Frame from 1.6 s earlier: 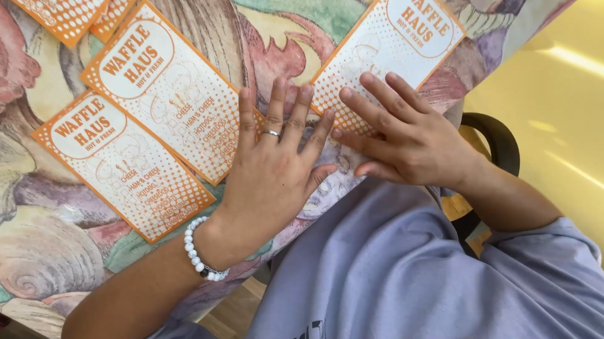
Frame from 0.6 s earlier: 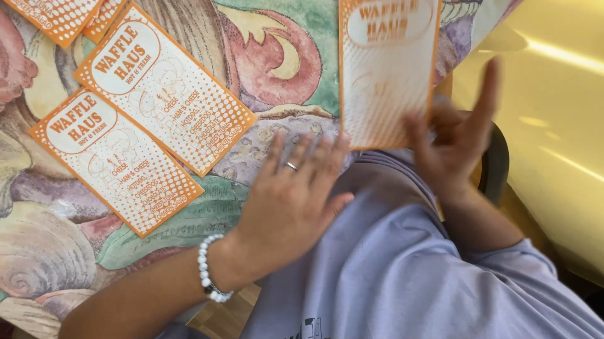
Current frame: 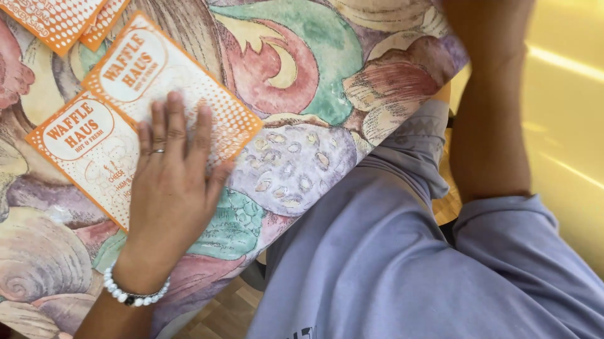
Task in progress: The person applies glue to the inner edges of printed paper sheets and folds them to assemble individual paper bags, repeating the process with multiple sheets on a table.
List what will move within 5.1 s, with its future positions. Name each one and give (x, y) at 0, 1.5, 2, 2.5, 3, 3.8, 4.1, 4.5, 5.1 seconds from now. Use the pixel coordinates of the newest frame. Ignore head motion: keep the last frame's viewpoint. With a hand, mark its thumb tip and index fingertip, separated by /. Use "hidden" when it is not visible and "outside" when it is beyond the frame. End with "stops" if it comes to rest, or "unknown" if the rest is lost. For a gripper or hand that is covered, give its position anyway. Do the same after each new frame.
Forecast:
orange and white Waffle Haus paper bag: (172, 96) (297, 67) (319, 38) (322, 40) (325, 43) (324, 60) (323, 65) (324, 70) (328, 74)
white glue bottle with red label and nozzle: hidden hidden hidden hidden hidden (407, 96) (392, 113) (416, 97) (401, 118)
left hand: (238, 165)/(209, 107) (288, 109)/(293, 87) (323, 139)/(316, 78) (303, 124)/(312, 74) (303, 122)/(321, 70) (313, 125)/(321, 73) (314, 128)/(320, 74) stops
right hand: (362, 19)/outside (329, 98)/(347, 76) (409, 31)/(453, 38) unknown

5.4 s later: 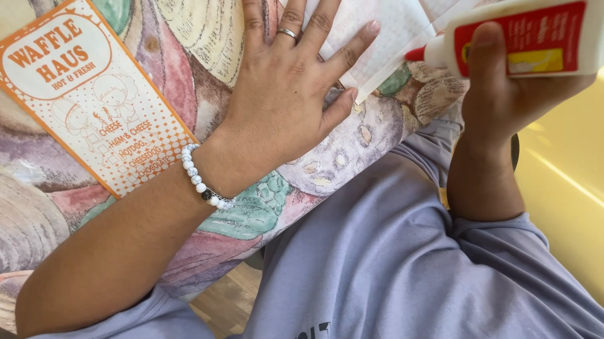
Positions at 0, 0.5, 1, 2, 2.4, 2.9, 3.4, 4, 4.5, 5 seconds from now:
orange and white Waffle Haus paper bag: (392, 24) (391, 25) (389, 28) (368, 36) (354, 32) (386, 32) (379, 28) (386, 28) (387, 31) (391, 34)
white glue bottle with red label and nozzle: (517, 42) (544, 27) (532, 37) (579, 29) (576, 32) (590, 33) (586, 45) (477, 109) (486, 104) (521, 87)
left hand: (359, 93)/(380, 21) (361, 91)/(380, 20) (359, 92)/outside (310, 50)/(327, 6) (321, 104)/(310, 36) (348, 117)/(378, 82) (360, 83)/(374, 9) (356, 115)/(382, 62) stops
right hand: (487, 33)/(569, 40) (512, 11)/(561, 17) (506, 18)/(580, 18) (595, 20)/(578, 53) (588, 25)/(572, 55) (598, 20)/(579, 53) (588, 42)/(579, 62) (445, 102)/(514, 95) (453, 94)/(521, 91) (487, 78)/(570, 86)

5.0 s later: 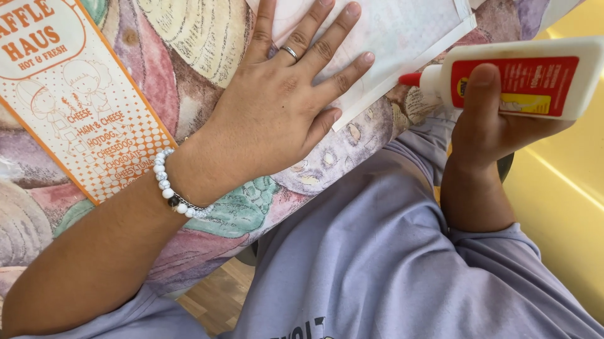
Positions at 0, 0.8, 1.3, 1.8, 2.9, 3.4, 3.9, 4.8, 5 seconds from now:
orange and white Waffle Haus paper bag: (382, 24) (381, 23) (383, 17) (372, 6) outside (346, 4) (380, 7) (419, 52) (414, 63)
white glue bottle with red label and nozzle: (514, 81) (512, 70) (551, 40) (569, 34) hidden outside stops
left hand: (342, 110)/(374, 57) (341, 108)/(373, 55) (343, 110)/(376, 54) (347, 108)/(376, 52) (345, 124)/(366, 75) (347, 112)/(352, 83) (351, 107)/(348, 87) (399, 2)/outside (413, 47)/(373, 24)
right hand: (484, 72)/(568, 81) (492, 58)/(550, 61) (563, 14)/(557, 28) (587, 6)/(593, 26) unknown

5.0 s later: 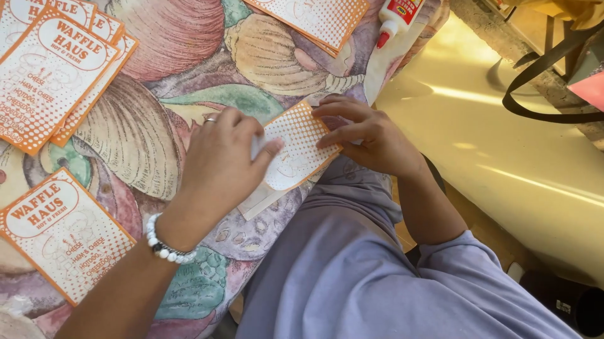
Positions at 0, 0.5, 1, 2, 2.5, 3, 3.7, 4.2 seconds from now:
orange and white Waffle Haus paper bag: (288, 151) (303, 164) (339, 116) (324, 131) (315, 121) (317, 125) (323, 125) (307, 122)
left hand: (282, 143)/(259, 136) (301, 152)/(292, 124) (305, 125)/(300, 122) (285, 107)/(275, 103) (277, 102)/(273, 100) (277, 100)/(274, 101) (278, 103)/(274, 104) (277, 100)/(278, 99)
right hand: (330, 134)/(317, 145) (342, 150)/(338, 133) (361, 104)/(420, 30) (364, 96)/(393, 53) (361, 93)/(369, 73) (367, 86)/(377, 72) (374, 81)/(382, 73) (332, 85)/(367, 30)

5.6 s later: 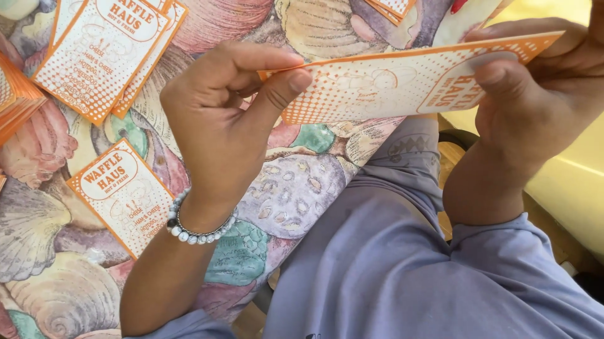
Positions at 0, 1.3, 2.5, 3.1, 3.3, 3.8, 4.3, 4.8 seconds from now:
orange and white Waffle Haus paper bag: (396, 83) (393, 84) (313, 121) (311, 120) (313, 123) (388, 23) (402, 18) (402, 18)
orange and white Waffle Haus paper bag: (126, 200) (126, 200) (126, 200) (126, 200) (126, 200) (126, 200) (138, 206) (143, 195)
left hand: (306, 69)/(291, 61) (304, 65)/(293, 68) (302, 190)/(270, 139) (302, 188)/(273, 141) (326, 205)/(277, 144) (249, 205)/(172, 167) (198, 218)/(140, 213) (162, 219)/(90, 203)
right hand: (483, 67)/outside (506, 18)/(518, 32) (335, 75)/(327, 69) (341, 74)/(337, 50) (389, 142)/(408, 88) (425, 10)/outside (389, 21)/outside (347, 161)/(361, 114)

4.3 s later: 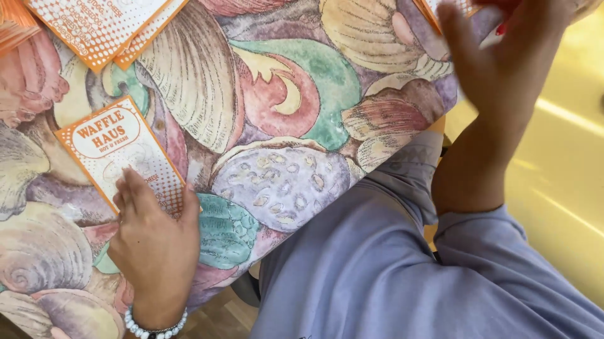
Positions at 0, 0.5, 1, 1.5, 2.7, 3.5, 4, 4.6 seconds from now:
orange and white Waffle Haus paper bag: (126, 162) (133, 151) (211, 77) (355, 40) (337, 33) (337, 42) (335, 51) (337, 64)
white glue bottle with red label and nozzle: (504, 26) (504, 26) (504, 26) (504, 26) outside (542, 76) (385, 124) (385, 131)
left hand: (189, 187)/(127, 170) (150, 181)/(73, 149) (216, 143)/(109, 123) (304, 107)/(281, 39) (338, 105)/(352, 50) (337, 103)/(361, 62) (311, 138)/(345, 87) (308, 135)/(345, 85)
right hand: (440, 19)/outside (358, 159)/(386, 113) (379, 156)/(421, 73) (390, 65)/(408, 40) outside (536, 103)/(534, 61) (342, 128)/(379, 112) (344, 128)/(384, 117)

